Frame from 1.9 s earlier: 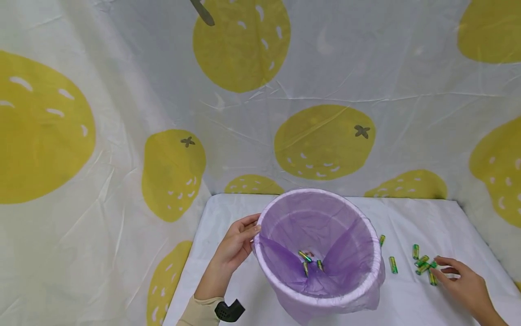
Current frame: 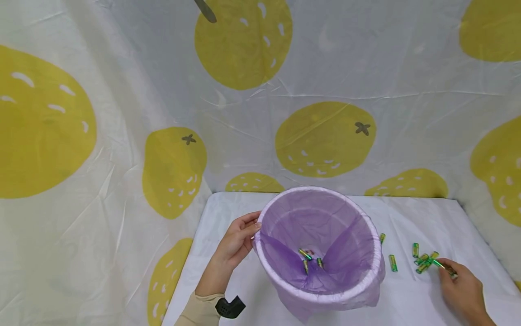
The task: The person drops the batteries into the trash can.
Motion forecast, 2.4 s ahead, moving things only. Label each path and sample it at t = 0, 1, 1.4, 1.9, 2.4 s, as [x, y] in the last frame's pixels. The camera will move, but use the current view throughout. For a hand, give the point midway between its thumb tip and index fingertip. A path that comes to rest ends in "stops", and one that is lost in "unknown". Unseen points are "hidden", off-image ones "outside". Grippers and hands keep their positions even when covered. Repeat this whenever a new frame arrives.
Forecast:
green and gold battery: [443, 266] [426, 243] [423, 235] [415, 221] hidden
right hand: [449, 266] [430, 243] [426, 235] [417, 222] unknown

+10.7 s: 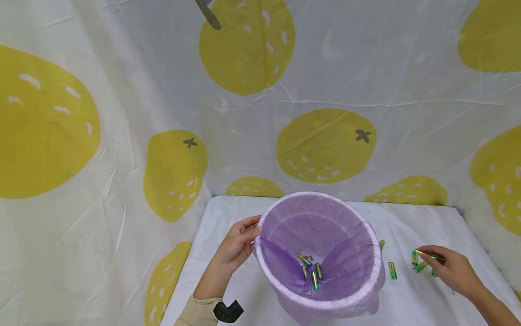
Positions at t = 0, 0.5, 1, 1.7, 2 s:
green and gold battery: [426, 254] [420, 242] [412, 234] [390, 215] hidden
right hand: [426, 254] [420, 244] [412, 236] [391, 218] unknown

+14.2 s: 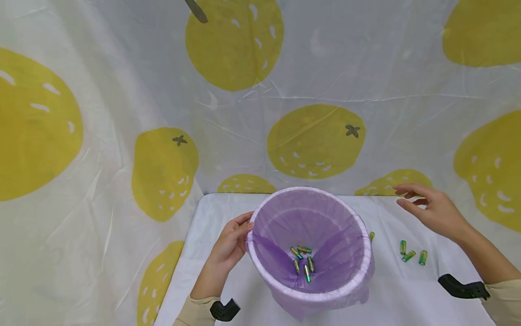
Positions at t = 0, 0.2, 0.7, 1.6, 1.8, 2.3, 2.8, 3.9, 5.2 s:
green and gold battery: [422, 257] [422, 257] [422, 257] [422, 257] [422, 257] [422, 256] [421, 253] [429, 252] [412, 225]
right hand: [404, 198] [410, 200] [420, 213] [427, 243] [428, 247] [431, 260] [432, 260] [437, 252] [422, 229]

